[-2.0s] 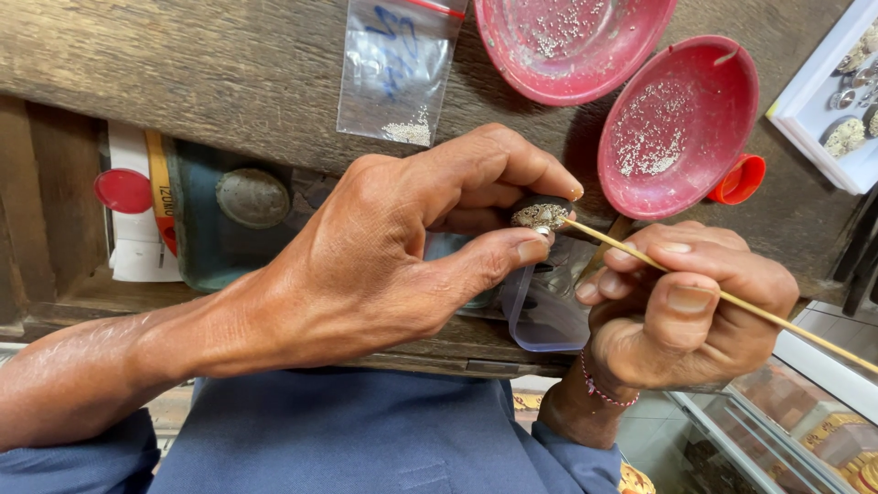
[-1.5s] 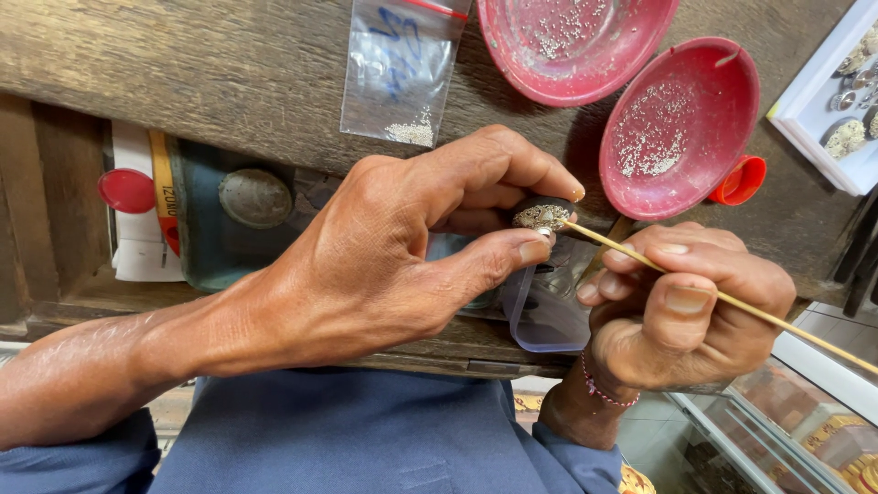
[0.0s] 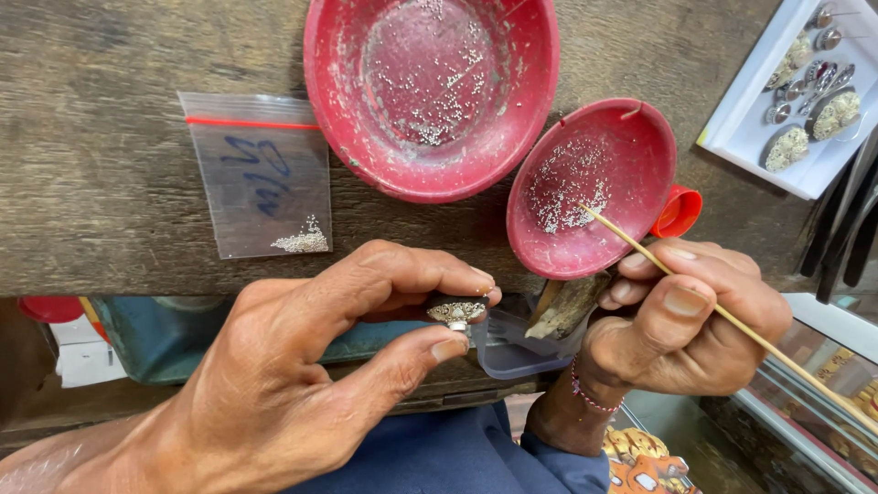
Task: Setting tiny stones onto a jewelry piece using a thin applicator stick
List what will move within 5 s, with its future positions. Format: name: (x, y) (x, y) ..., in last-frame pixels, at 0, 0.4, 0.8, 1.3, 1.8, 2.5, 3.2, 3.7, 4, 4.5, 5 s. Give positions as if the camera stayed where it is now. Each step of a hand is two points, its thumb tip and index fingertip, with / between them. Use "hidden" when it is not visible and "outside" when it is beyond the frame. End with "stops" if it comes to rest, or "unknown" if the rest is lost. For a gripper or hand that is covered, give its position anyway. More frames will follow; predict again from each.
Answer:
oval silver jewelry piece on black backing: (456, 310) (456, 310) (458, 309) (459, 310) (447, 324) (439, 342) (440, 337) stops
thin wooden applicator stick: (727, 316) (728, 316) (725, 311) (737, 320) (706, 383) (656, 402) (653, 398) (652, 389) stops
left hand: (453, 344)/(478, 281) (453, 342)/(479, 282) (455, 342)/(479, 282) (456, 344)/(480, 284) (452, 358)/(475, 296) (443, 375)/(467, 328) (446, 368)/(465, 321) stops
right hand: (705, 283)/(692, 267) (703, 282)/(692, 269) (700, 277)/(688, 263) (712, 284)/(698, 267) (717, 389)/(683, 341) (629, 397)/(613, 345) (625, 388)/(605, 339) (621, 377)/(607, 331) stops

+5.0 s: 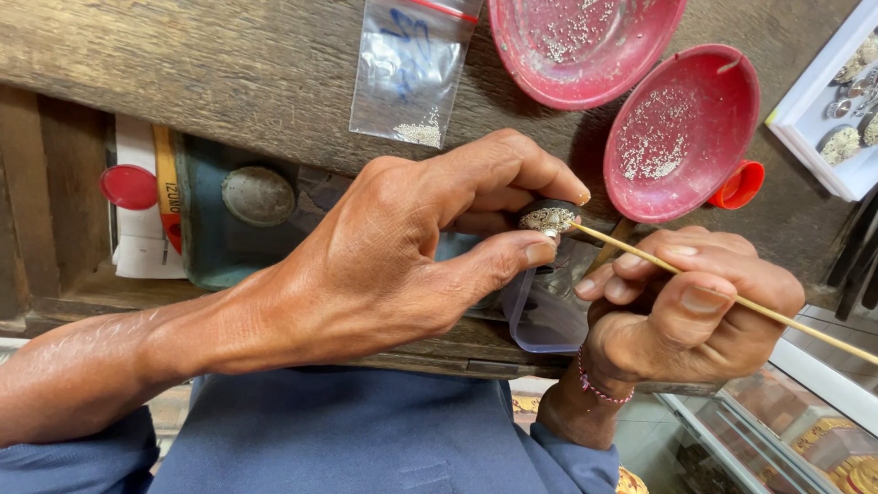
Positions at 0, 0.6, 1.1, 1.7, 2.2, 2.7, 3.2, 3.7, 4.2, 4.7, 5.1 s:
thin wooden applicator stick: (731, 296) (728, 297) (726, 298) (726, 297) (734, 306) (740, 331) (730, 338) (727, 331) stops
right hand: (719, 272)/(682, 261) (716, 272)/(685, 260) (718, 277)/(674, 261) (719, 276)/(686, 261) (723, 287)/(689, 267) (699, 293)/(695, 275) (683, 294)/(681, 272) (676, 291)/(680, 268) (679, 293)/(679, 267) stops

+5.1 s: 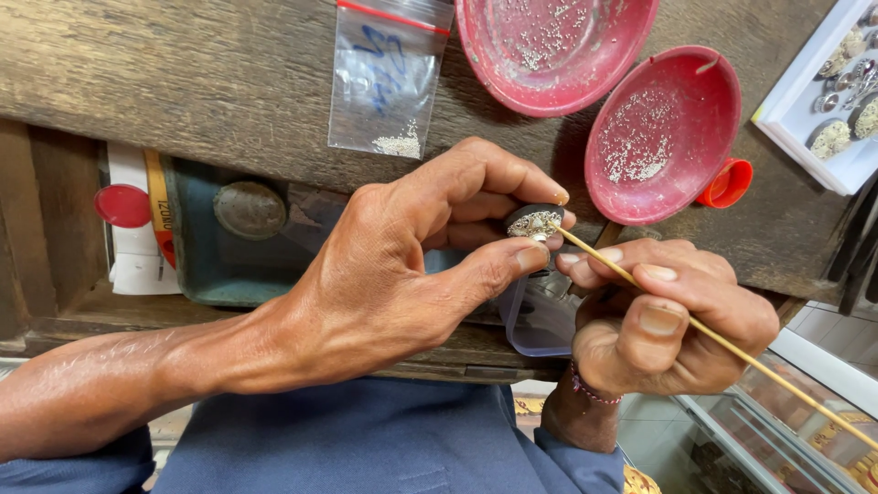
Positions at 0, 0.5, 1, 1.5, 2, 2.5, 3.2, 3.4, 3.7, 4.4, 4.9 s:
oval silver jewelry piece on black backing: (535, 222) (534, 222) (533, 223) (534, 229) (535, 239) (537, 240) (537, 248) (540, 255) (542, 257) (545, 247) (544, 235)
thin wooden applicator stick: (709, 332) (709, 333) (705, 331) (719, 323) (717, 318) (722, 304) (724, 308) (723, 319) (725, 329) stops
left hand: (541, 254)/(557, 201) (538, 252)/(558, 201) (537, 253)/(555, 203) (537, 257)/(559, 214) (537, 269)/(565, 225) (542, 270)/(568, 226) (538, 278)/(566, 233) (543, 288)/(572, 242) (544, 289)/(573, 243) (544, 278)/(577, 227) (544, 267)/(575, 214)
right hand: (666, 298)/(661, 273) (663, 297)/(658, 272) (661, 296)/(657, 276) (694, 297)/(681, 272) (691, 296)/(679, 271) (710, 285)/(689, 266) (714, 292)/(690, 272) (712, 298)/(689, 278) (704, 301)/(688, 286) (692, 296)/(695, 280) (681, 300)/(691, 279)

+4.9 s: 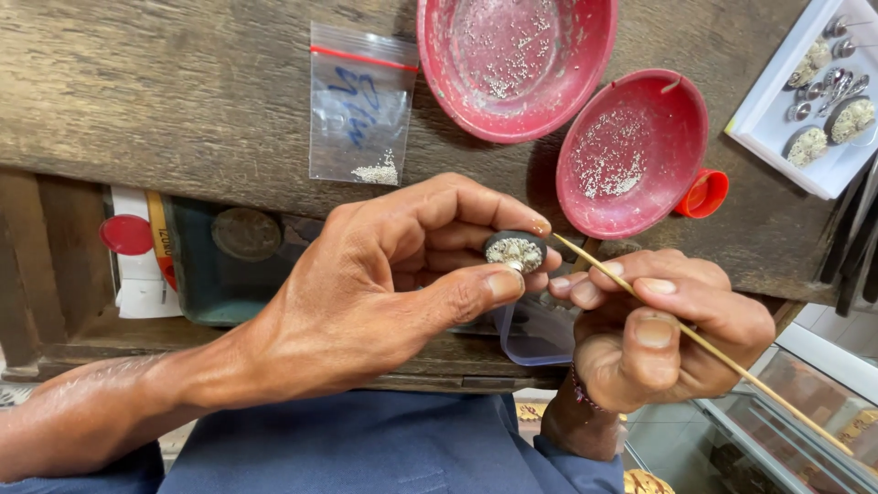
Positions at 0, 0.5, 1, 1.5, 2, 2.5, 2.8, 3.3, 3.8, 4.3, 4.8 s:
oval silver jewelry piece on black backing: (514, 252) (484, 202) (516, 228) (503, 236) (510, 244) (513, 246) (516, 245) (532, 240) (511, 238) stops
thin wooden applicator stick: (701, 342) (730, 329) (858, 301) outside (872, 277) (861, 270) (862, 268) (855, 279) (721, 355) (696, 360) (691, 361)
left hand: (514, 284)/(545, 230) (491, 244)/(498, 173) (516, 260)/(540, 208) (502, 269)/(511, 215) (509, 276)/(520, 227) (513, 277)/(522, 225) (511, 278)/(525, 223) (532, 276)/(548, 212) (512, 269)/(536, 214) stops
right hand: (653, 311)/(664, 289) (705, 295)/(706, 277) (826, 274)/(819, 253) outside/(850, 249) (852, 230)/(814, 232) (847, 226)/(810, 232) (846, 223)/(812, 227) (865, 243)/(830, 245) (704, 336)/(703, 304) (658, 324)/(661, 300) (647, 322)/(647, 298)

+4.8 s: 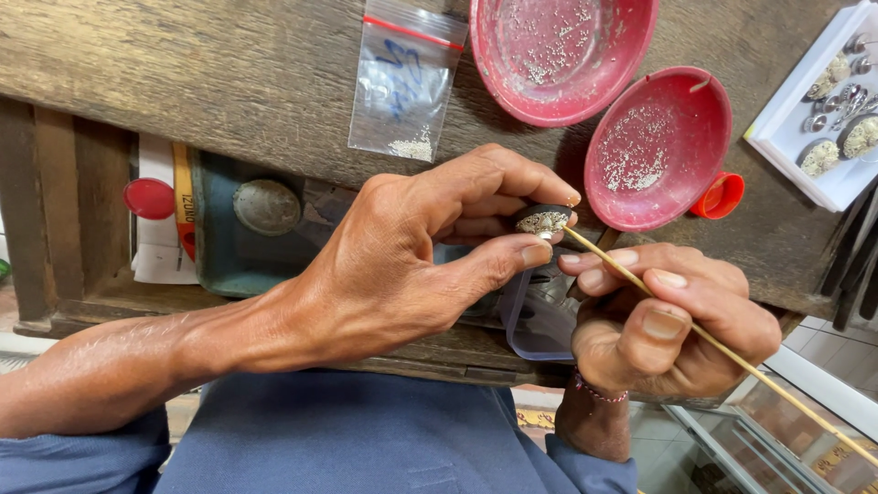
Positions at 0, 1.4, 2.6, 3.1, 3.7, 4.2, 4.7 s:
thin wooden applicator stick: (715, 343) (723, 340) (804, 291) (791, 284) (794, 278) (797, 275) (782, 269)
right hand: (674, 304)/(673, 283) (687, 303)/(688, 283) (773, 247)/(771, 239) (757, 238)/(752, 233) (755, 233)/(760, 228) (761, 233)/(767, 229) (748, 227)/(760, 225)

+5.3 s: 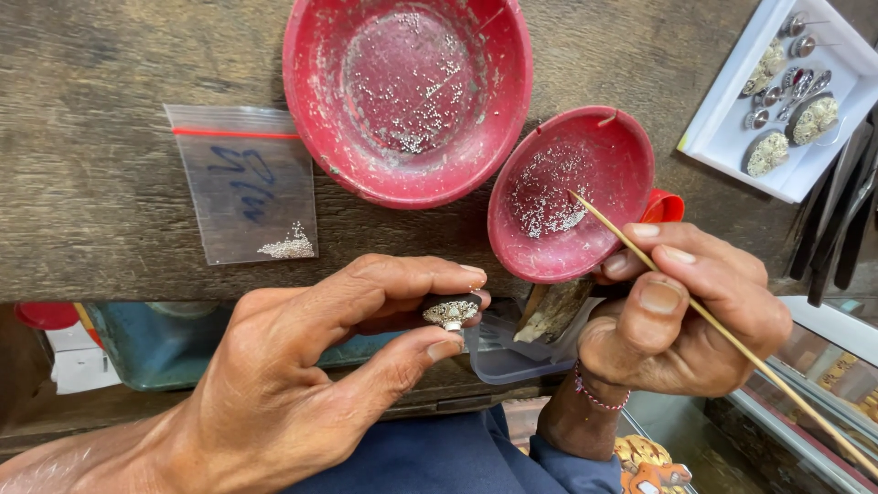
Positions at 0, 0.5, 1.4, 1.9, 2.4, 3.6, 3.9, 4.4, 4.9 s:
oval silver jewelry piece on black backing: (451, 310) (450, 310) (438, 335) stops
thin wooden applicator stick: (712, 321) (727, 337) (648, 408) (644, 406) (641, 400) (638, 405) stops
left hand: (448, 346)/(468, 275) (452, 345)/(471, 276) (445, 366)/(472, 310) stops
right hand: (669, 274)/(678, 263) (681, 289)/(691, 272) (615, 393)/(616, 351) (612, 394)/(610, 348) (610, 382)/(608, 341) (609, 391)/(603, 345) stops

